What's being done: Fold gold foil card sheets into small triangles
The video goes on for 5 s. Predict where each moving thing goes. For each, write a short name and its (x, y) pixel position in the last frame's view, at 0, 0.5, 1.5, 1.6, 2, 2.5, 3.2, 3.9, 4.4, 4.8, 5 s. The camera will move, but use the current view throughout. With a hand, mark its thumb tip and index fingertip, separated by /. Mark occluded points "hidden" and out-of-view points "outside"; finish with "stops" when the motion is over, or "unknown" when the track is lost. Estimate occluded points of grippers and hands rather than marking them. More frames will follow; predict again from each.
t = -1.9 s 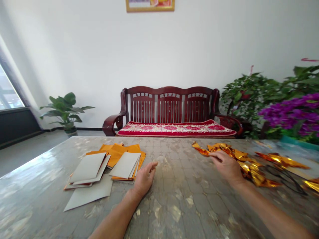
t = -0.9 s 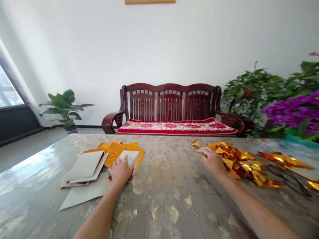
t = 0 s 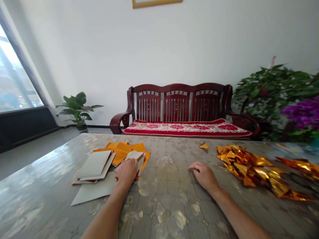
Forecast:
gold foil sheet with white back: (134, 158) (136, 159) (135, 159) (136, 159) (139, 157) (170, 177) (170, 171) (171, 166) (171, 164) stops
left hand: (135, 160)/(134, 165) (138, 165)/(135, 162) (133, 161)/(133, 164) (133, 161)/(133, 163) (141, 159)/(141, 162) (167, 178)/(167, 180) (174, 189)/(172, 178) (169, 180)/(171, 180) (170, 179)/(170, 181) (167, 170)/(168, 174) (166, 170)/(165, 174)
right hand: (194, 169)/(189, 170) (194, 170)/(188, 171) (194, 170)/(188, 171) (193, 170)/(188, 171) (194, 169)/(188, 170) (182, 175)/(174, 168) (181, 181)/(180, 179) (177, 179)/(176, 177) (177, 177)/(177, 177) (179, 174)/(178, 176) (179, 172)/(178, 175)

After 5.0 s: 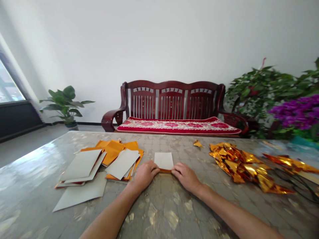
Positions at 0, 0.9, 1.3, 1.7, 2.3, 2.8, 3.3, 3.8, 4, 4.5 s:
left hand: (159, 169)/(158, 172) (156, 166)/(153, 171) (156, 166)/(152, 171) (156, 166)/(151, 171) (154, 167)/(151, 169) (161, 174)/(164, 175) (157, 178)/(160, 176) (154, 177)/(156, 177) (156, 173)/(157, 175) (170, 185)/(173, 182)
right hand: (172, 170)/(172, 174) (173, 167)/(173, 171) (173, 168)/(173, 171) (173, 168)/(174, 171) (173, 168)/(174, 171) (171, 168)/(170, 169) (169, 173)/(167, 175) (177, 172)/(175, 175) (175, 169)/(173, 170) (174, 166)/(173, 161)

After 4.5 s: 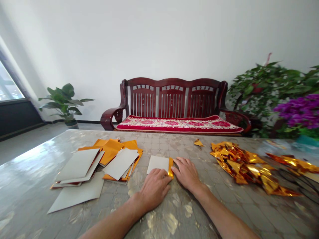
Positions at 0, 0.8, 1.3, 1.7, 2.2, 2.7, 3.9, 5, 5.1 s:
left hand: (170, 186)/(172, 183) (163, 175)/(169, 164) (160, 170)/(159, 175) (157, 169)/(158, 172) (156, 166)/(157, 166) (156, 166)/(156, 165) (159, 172)/(160, 173) (157, 179)/(159, 176) (156, 179)/(158, 177)
right hand: (174, 166)/(173, 161) (175, 163)/(172, 163) (168, 170)/(170, 172) (170, 168)/(170, 171) (171, 168)/(170, 171) (170, 168)/(169, 169) (170, 167)/(169, 167) (172, 172)/(169, 174) (174, 171)/(171, 174)

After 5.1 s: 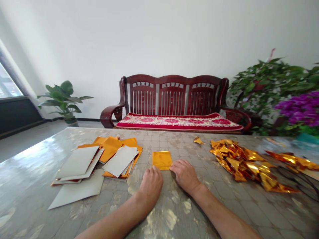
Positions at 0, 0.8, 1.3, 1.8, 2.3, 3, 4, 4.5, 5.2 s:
gold foil sheet with white back: (162, 160) (164, 165) (168, 181) (166, 182) (166, 183) (167, 183) (163, 162) stops
left hand: (156, 177)/(157, 174) (159, 169)/(158, 162) (165, 182)/(165, 166) (159, 175)/(156, 164) (158, 174)/(155, 167) (158, 172)/(155, 172) (159, 168)/(158, 172) (158, 166)/(155, 170) (157, 164)/(153, 166)
right hand: (173, 169)/(170, 171) (163, 183)/(161, 188) (171, 167)/(165, 167) (174, 169)/(172, 173) (171, 167)/(170, 168) (172, 168)/(170, 169) (169, 169)/(170, 171) (169, 165)/(171, 169) (169, 165)/(170, 166)

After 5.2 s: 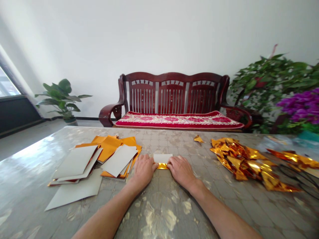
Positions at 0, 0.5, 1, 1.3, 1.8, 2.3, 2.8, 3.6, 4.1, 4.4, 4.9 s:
gold foil sheet with white back: (163, 161) (163, 161) (162, 160) (163, 161) (165, 162) (163, 174) (163, 174) (162, 165) (165, 168) (163, 168) (163, 165)
left hand: (157, 163)/(152, 165) (157, 164)/(153, 162) (158, 172)/(161, 172) (156, 176)/(160, 172) (157, 173)/(157, 172) (159, 170)/(163, 162) (157, 166)/(163, 161) (166, 177)/(169, 177) (164, 177)/(164, 167) (160, 177)/(162, 168) (156, 171)/(161, 168)
right hand: (169, 164)/(170, 165) (169, 164)/(170, 164) (165, 169)/(163, 169) (169, 170)/(166, 171) (175, 172)/(174, 177) (173, 168)/(165, 168) (172, 167)/(164, 168) (171, 169)/(167, 170) (170, 174)/(169, 169) (169, 173)/(169, 170) (168, 168)/(170, 170)

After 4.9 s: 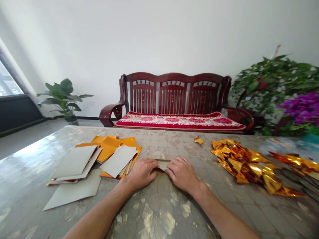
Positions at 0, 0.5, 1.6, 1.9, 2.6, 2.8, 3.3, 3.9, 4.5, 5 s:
gold foil sheet with white back: (162, 166) (163, 164) (161, 163) (162, 163) (162, 164) (162, 163) (161, 163) (165, 163) (165, 163) (168, 159)
left hand: (156, 172)/(160, 169) (157, 163)/(156, 167) (153, 160)/(151, 164) (151, 161)/(150, 165) (151, 161)/(150, 164) (151, 161)/(150, 164) (151, 161)/(151, 158) (160, 170)/(167, 167) (165, 182)/(165, 166) (169, 172)/(170, 163)
right hand: (168, 170)/(169, 171) (172, 161)/(172, 165) (169, 163)/(171, 165) (171, 162)/(171, 164) (172, 162)/(172, 164) (171, 162)/(172, 164) (172, 162)/(172, 164) (174, 161)/(174, 164) (181, 155)/(177, 155) (168, 167)/(162, 165)

